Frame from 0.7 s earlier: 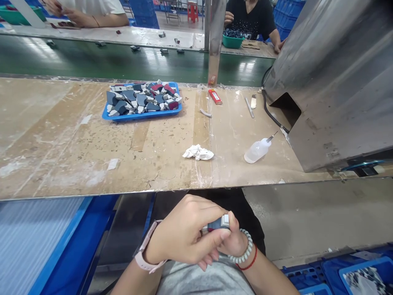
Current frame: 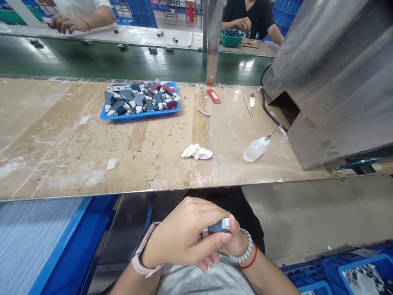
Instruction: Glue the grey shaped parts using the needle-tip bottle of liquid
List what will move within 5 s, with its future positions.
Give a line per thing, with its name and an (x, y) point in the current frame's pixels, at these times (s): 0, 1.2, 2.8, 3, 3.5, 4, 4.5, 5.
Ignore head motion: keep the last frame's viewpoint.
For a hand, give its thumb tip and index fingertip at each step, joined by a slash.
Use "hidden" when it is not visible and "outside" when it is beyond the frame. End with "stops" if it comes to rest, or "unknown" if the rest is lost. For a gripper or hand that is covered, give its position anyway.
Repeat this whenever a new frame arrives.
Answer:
grey and white shaped part: (219, 226) (221, 228) (226, 244) (230, 254) (232, 251) (226, 228) (235, 240) (221, 205)
left hand: (230, 238)/(237, 234) (229, 239)/(237, 235) (241, 263)/(248, 240) (245, 278)/(251, 248) (244, 265)/(244, 244) (239, 246)/(234, 214) outside/(239, 224) (227, 220)/(217, 194)

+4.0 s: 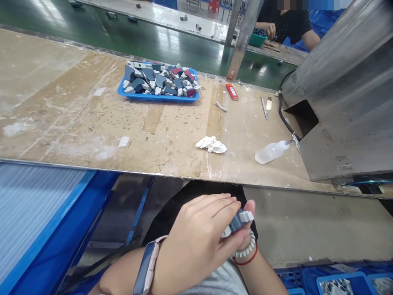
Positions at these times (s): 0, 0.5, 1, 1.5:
grey and white shaped part: (237, 222) (245, 234) (236, 199) (239, 206)
left hand: (249, 240)/(247, 210) (267, 292)/(253, 219) (240, 214)/(235, 187) (219, 202)/(233, 195)

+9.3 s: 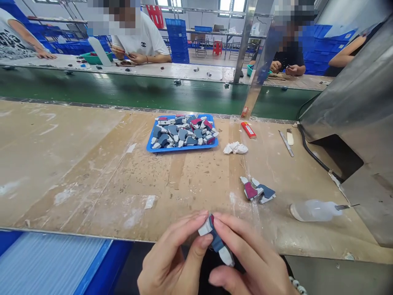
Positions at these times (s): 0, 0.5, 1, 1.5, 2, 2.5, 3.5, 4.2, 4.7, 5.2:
grey and white shaped part: (216, 238) (243, 256) (256, 242) (248, 238) (246, 215) (245, 215) (246, 218) (243, 219) (249, 226) (244, 220)
needle-tip glue bottle: (314, 211) (314, 211) (314, 211) (314, 211) (311, 220) (328, 212) (302, 220) (321, 215) (317, 218) (309, 222)
left hand: (203, 233)/(205, 224) (223, 247)/(233, 240) (245, 238)/(252, 231) (254, 248)/(259, 230) (235, 224)/(246, 225) (233, 223)/(245, 222) (239, 227)/(247, 232) (236, 238)/(247, 234) (247, 234)/(251, 226) (238, 226)/(244, 222)
right hand: (210, 290)/(212, 231) (243, 255)/(234, 240) (258, 257)/(253, 231) (318, 226)/(349, 205) (293, 233)/(310, 206) (335, 217)/(310, 205) (306, 227)/(286, 216) (335, 215)/(305, 207) (318, 216)/(299, 209) (302, 221)/(289, 212)

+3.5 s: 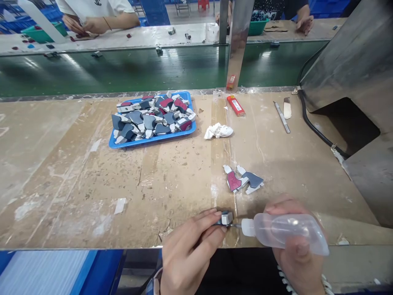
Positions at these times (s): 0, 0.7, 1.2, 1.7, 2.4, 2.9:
grey and white shaped part: (225, 219) (221, 219) (227, 230) (222, 222) stops
needle-tip glue bottle: (286, 232) (309, 222) (301, 224) (291, 229) (281, 231) (280, 232)
left hand: (215, 231)/(225, 235) (213, 242)/(225, 238) (223, 239)/(228, 229) (215, 228)/(221, 225) (212, 224)/(224, 227) (214, 224)/(225, 229)
right hand: (291, 240)/(269, 218) (332, 221)/(293, 205) (308, 221)/(285, 208) (286, 228)/(273, 213) (280, 246)/(264, 214) (279, 244)/(261, 215)

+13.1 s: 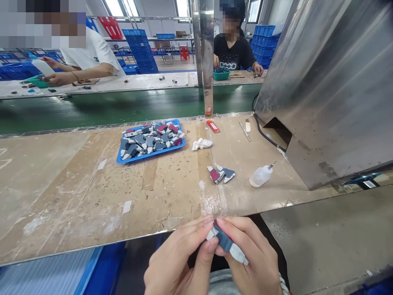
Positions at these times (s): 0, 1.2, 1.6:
grey and white shaped part: (225, 241) (254, 217) (258, 220)
left hand: (210, 233)/(216, 227) (241, 223)/(242, 205) (242, 214)/(239, 211)
right hand: (220, 242)/(215, 226) (236, 218)/(240, 210) (238, 217)/(243, 208)

